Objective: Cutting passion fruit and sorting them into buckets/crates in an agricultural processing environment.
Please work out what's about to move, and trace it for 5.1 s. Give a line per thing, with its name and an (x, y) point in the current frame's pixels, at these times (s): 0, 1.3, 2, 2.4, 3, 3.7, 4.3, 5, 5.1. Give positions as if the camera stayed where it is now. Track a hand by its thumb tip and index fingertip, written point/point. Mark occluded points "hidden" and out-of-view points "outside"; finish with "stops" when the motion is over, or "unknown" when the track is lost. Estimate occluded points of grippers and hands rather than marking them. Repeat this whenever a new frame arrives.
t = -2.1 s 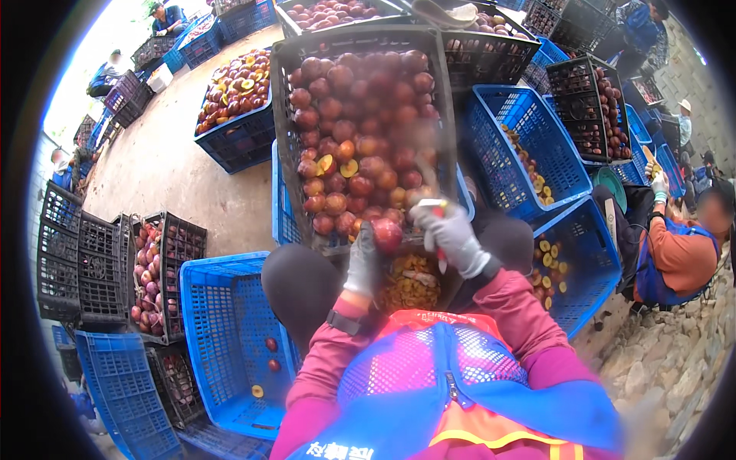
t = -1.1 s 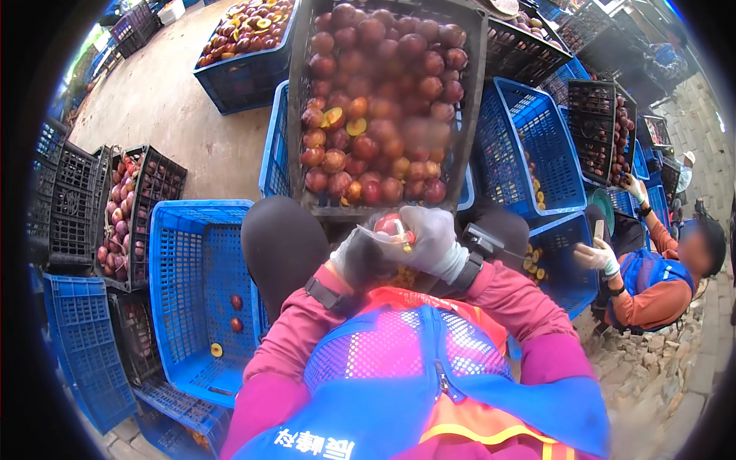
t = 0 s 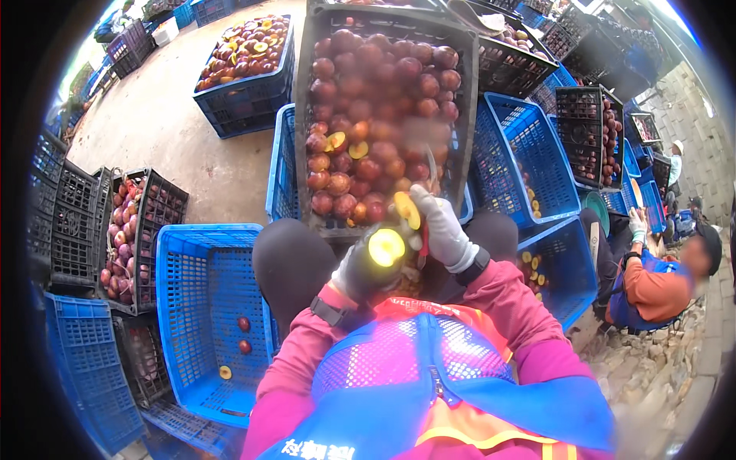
curved knife with red-handled pitting tool: (430, 201) (510, 270) (493, 231) (453, 236) (445, 246) (441, 270) (428, 274) (452, 277) (481, 259)
dark red fruit: (386, 247) hidden hidden (250, 352) stops
red round fruit: hidden hidden (462, 239) (436, 259) (393, 241) (426, 248) (398, 240) (392, 240) (405, 246)
left hand: (390, 241)/(405, 255) (419, 218)/(404, 206) (467, 254)/(461, 215) (442, 269)/(441, 241) (412, 254)/(391, 220) (416, 256)/(422, 232) (400, 235)/(393, 223) (424, 252)/(417, 247) (428, 252)/(429, 244)
right hand: (411, 192)/(399, 214) (513, 262)/(495, 259) (502, 244)/(485, 218) (453, 251)/(451, 228) (442, 256)/(449, 232) (436, 282)/(440, 274) (424, 286)/(431, 285) (450, 294)/(466, 257) (473, 276)/(493, 229)

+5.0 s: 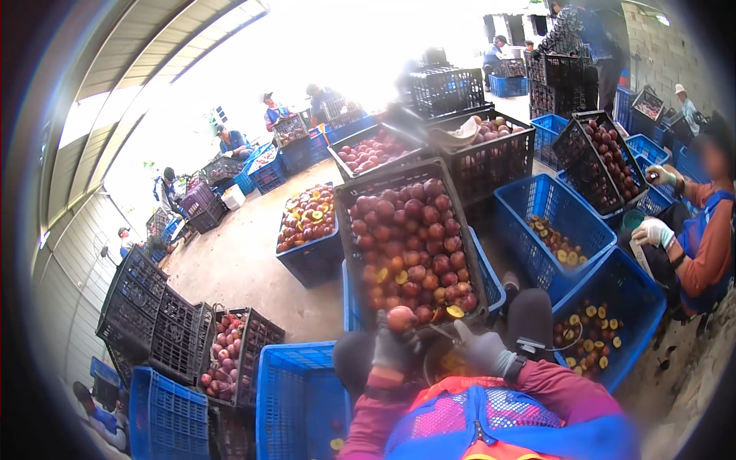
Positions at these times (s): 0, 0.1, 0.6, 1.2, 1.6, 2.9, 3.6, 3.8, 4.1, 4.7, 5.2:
curved knife with red-handled pitting tool: (453, 336) (452, 313) (453, 316) (459, 312) (447, 289) (456, 289) (451, 304) (451, 307) (459, 299) (454, 299) (446, 304)
red round fruit: (400, 319) (399, 316) (439, 321) (444, 330) (399, 327) hidden hidden hidden hidden hidden hidden
small red fruit: hidden hidden hidden hidden hidden (437, 300) (439, 316) (440, 317) (420, 300) (427, 304) (436, 313)
left hand: (417, 320)/(423, 322) (409, 315)/(419, 315) (459, 336)/(455, 317) (457, 345)/(456, 331) (415, 336)/(408, 329) (435, 300)/(440, 290) (440, 316)/(445, 310) (445, 319)/(446, 313) (423, 303)/(423, 291) (421, 304)/(427, 294) (435, 310)/(443, 306)
right hand: (456, 349)/(458, 320) (450, 326)/(454, 293) (435, 326)/(446, 320) (442, 327)/(451, 321) (442, 292)/(441, 303) (459, 296)/(452, 291) (450, 308)/(446, 313) (450, 313)/(449, 312) (458, 309)/(458, 304) (456, 310)/(451, 309) (442, 313)/(441, 310)

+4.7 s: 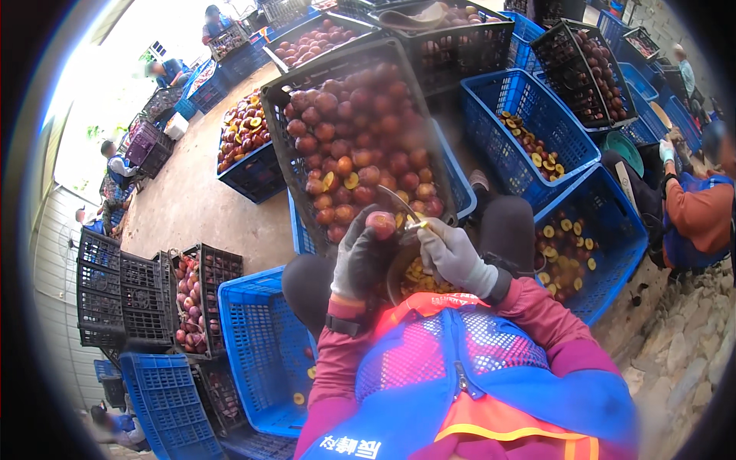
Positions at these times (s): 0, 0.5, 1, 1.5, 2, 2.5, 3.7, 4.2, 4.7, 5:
curved knife with red-handled pitting tool: (416, 219) (405, 225) (416, 219) (409, 247) (407, 253) (406, 259) (407, 270) (391, 244) (402, 191) (407, 184)
small red fruit: (379, 224) (393, 236) (376, 230) (381, 233) (378, 227) (379, 235) hidden (397, 247) (388, 250) (380, 220)
left hand: (371, 226)/(379, 210) (390, 234)/(402, 226) (365, 234)/(374, 214) (364, 234)/(378, 221) (354, 226)/(378, 219) (359, 232)/(373, 247) (427, 305)/(423, 284) (397, 268)/(403, 262) (364, 235)/(380, 257) (353, 214)/(382, 212)
right hand: (420, 236)/(412, 231) (400, 238)/(399, 232) (416, 224)/(413, 213) (407, 256)/(417, 253) (405, 262)/(417, 260) (406, 270)/(416, 262) (399, 283)/(422, 268) (380, 256)/(392, 248) (390, 199)/(395, 211) (395, 183)/(397, 200)

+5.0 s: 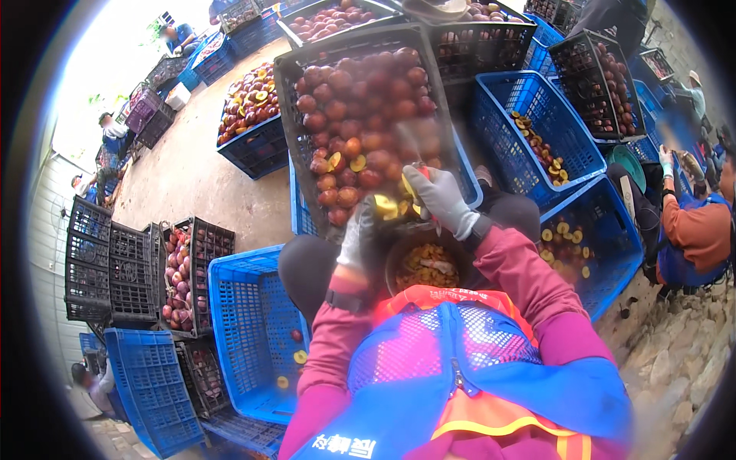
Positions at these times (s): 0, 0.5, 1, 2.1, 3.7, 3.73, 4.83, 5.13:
curved knife with red-handled pitting tool: (422, 172) (512, 169) (591, 27) (426, 200) (425, 231) (423, 234) (404, 265) (408, 261)
small red fruit: (384, 207) hidden hidden (288, 309) stops
purple-red fruit: hidden hidden hidden (401, 219) (364, 231) (363, 232) (377, 238) (391, 245)
left hand: (364, 198)/(393, 199) (262, 249)/(260, 249) (445, 194)/(446, 184) (382, 218)/(401, 206) (371, 244)/(361, 210) (369, 246)/(360, 211) (373, 245)/(379, 231) (387, 242)/(383, 230)
right hand: (411, 170)/(410, 188) (508, 159)/(497, 167) (595, 45)/(588, 50) (429, 211)/(413, 200) (426, 248)/(423, 233) (423, 253)/(420, 237) (404, 278)/(414, 273) (405, 273)/(415, 266)

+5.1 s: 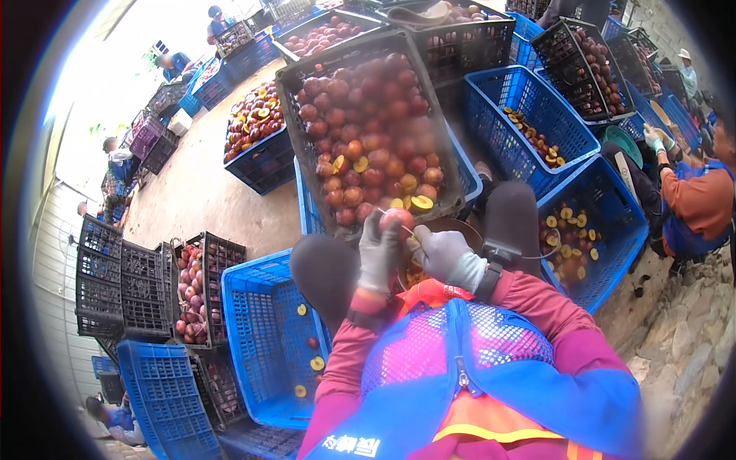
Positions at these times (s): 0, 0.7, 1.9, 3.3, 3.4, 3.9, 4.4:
curved knife with red-handled pitting tool: (414, 238) (452, 221) (440, 204) (504, 199) (503, 190) (424, 193) (426, 214)
purple-red fruit: (397, 224) (380, 219) (386, 233) hidden hidden hidden hidden
red-orange fruit: hidden hidden hidden (427, 177) (438, 166) (408, 205) (407, 222)
left hand: (392, 220)/(388, 212) (372, 208)/(396, 212) (374, 222)/(394, 238) (437, 183)/(426, 174) (441, 174)/(438, 164) (412, 216)/(410, 188) (419, 230)/(414, 213)
right hand: (412, 249)/(421, 243) (435, 236)/(436, 213) (419, 186)/(424, 208) (509, 193)/(495, 194) (505, 186)/(490, 185) (427, 202)/(427, 175) (423, 225)/(423, 225)

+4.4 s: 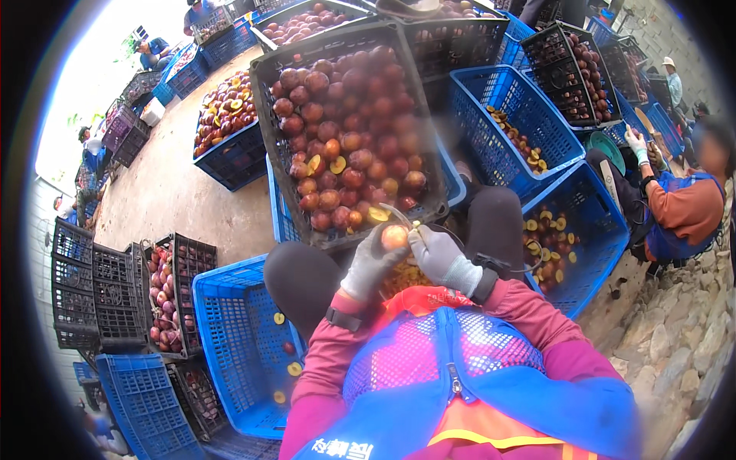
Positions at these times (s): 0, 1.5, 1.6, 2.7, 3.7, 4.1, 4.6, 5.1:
curved knife with red-handled pitting tool: (413, 228) (411, 251) (409, 251) (447, 232) (414, 246) (416, 261) (435, 175) (502, 199)
red-orange fruit: (394, 238) (377, 224) (374, 223) (344, 222) (410, 244) (400, 256) (344, 242) hidden
left hand: (408, 249)/(401, 227) (375, 227)/(386, 215) (364, 224)/(384, 215) (323, 216)/(358, 224) (420, 267)/(418, 250) (418, 267)/(423, 258) (326, 231)/(360, 237) (362, 193)/(350, 173)
right hand: (411, 240)/(409, 238) (414, 264)/(421, 256) (412, 266)/(420, 259) (433, 247)/(435, 218) (401, 252)/(415, 236) (399, 266)/(405, 243) (419, 183)/(424, 190) (509, 186)/(493, 185)

